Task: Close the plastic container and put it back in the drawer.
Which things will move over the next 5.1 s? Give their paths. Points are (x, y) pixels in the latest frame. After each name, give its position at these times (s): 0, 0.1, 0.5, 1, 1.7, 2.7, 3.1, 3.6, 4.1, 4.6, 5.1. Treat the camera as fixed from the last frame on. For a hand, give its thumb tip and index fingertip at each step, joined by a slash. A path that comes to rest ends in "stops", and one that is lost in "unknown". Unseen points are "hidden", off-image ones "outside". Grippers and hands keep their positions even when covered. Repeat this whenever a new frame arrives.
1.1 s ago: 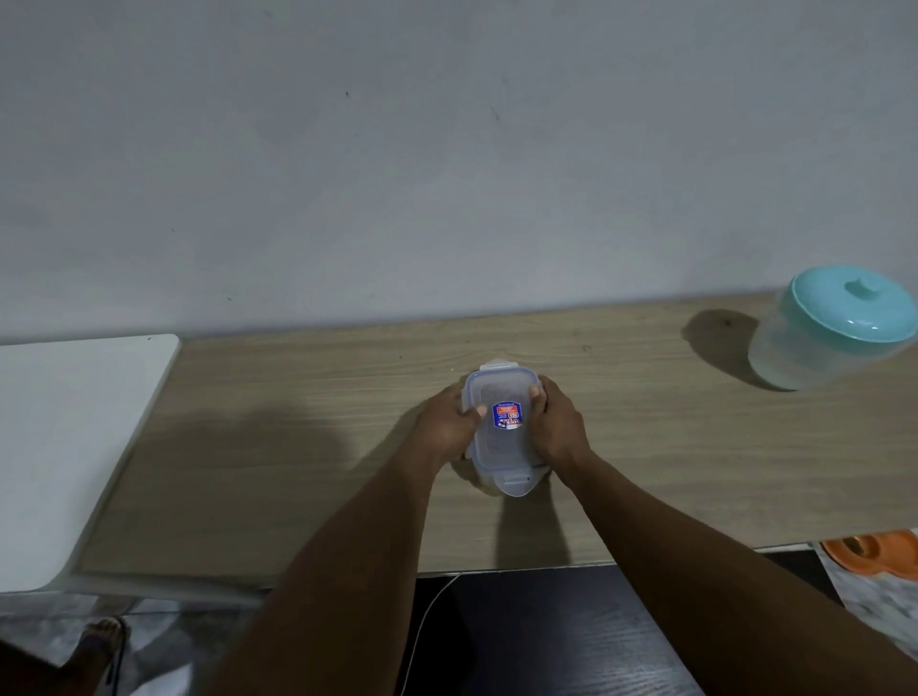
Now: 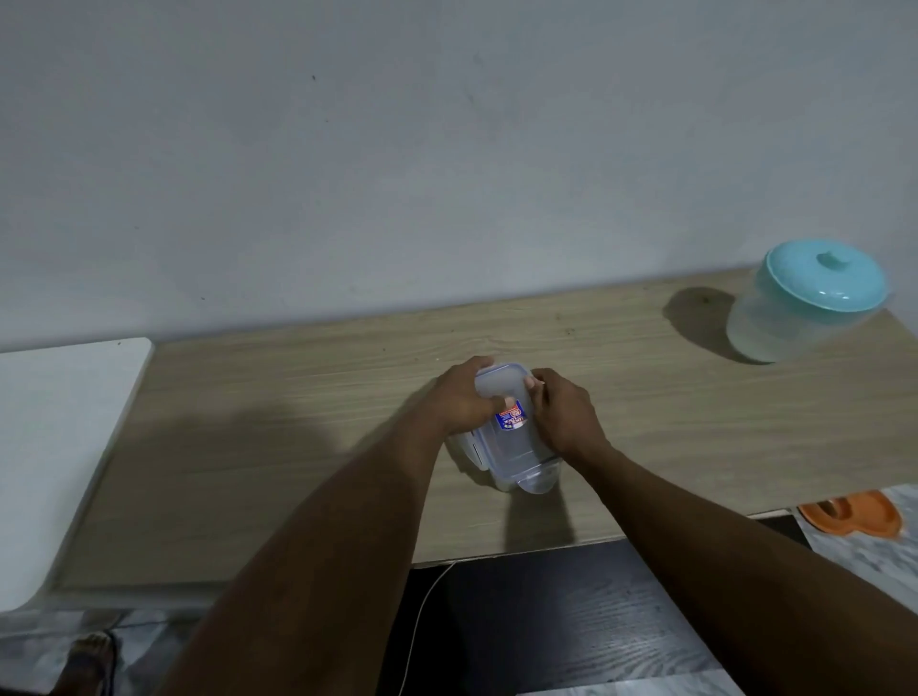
clear plastic container with clip lid: (509, 428) (511, 429) (510, 433) (505, 436) (510, 436) (554, 413) (556, 415) (781, 513) outside (855, 533) (794, 485)
left hand: (510, 400)/(489, 358) (513, 403)/(493, 360) (511, 406)/(490, 361) (511, 418)/(491, 386) (504, 459)/(498, 411) (551, 458)/(503, 385) (516, 424)/(503, 415) (713, 502)/(690, 513) outside (833, 551)/(794, 530) (765, 497)/(768, 512)
right hand: (530, 376)/(529, 388) (533, 380)/(532, 392) (549, 403)/(545, 403) (553, 407)/(545, 417) (523, 392)/(535, 409) (575, 455)/(587, 385) (600, 411)/(596, 412) (828, 490)/(835, 509) outside (900, 536)/(890, 535) (817, 476)/(811, 479)

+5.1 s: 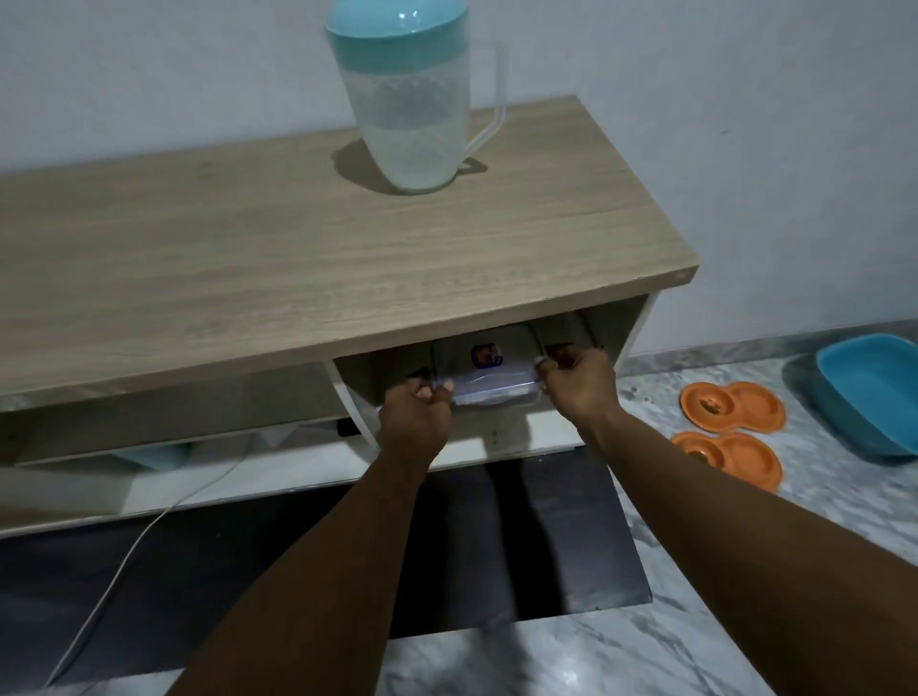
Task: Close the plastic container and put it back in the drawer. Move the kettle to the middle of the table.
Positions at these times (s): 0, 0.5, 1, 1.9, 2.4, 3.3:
clear plastic container with clip lid: (488, 366) (483, 360) (481, 352) (556, 340) hidden hidden
clear plastic kettle jug with turquoise lid: (407, 92) (407, 92) (407, 92) (407, 92) (407, 92) (406, 49)
left hand: (453, 383)/(447, 400) (459, 443)/(454, 385) (472, 464)/(471, 389) (509, 170)/outside (387, 86)/outside (385, 17)/outside
right hand: (533, 360)/(534, 368) (532, 418)/(535, 367) (516, 433)/(513, 371) (645, 89)/(629, 39) (500, 44)/(500, 3) (479, 25)/(459, 20)

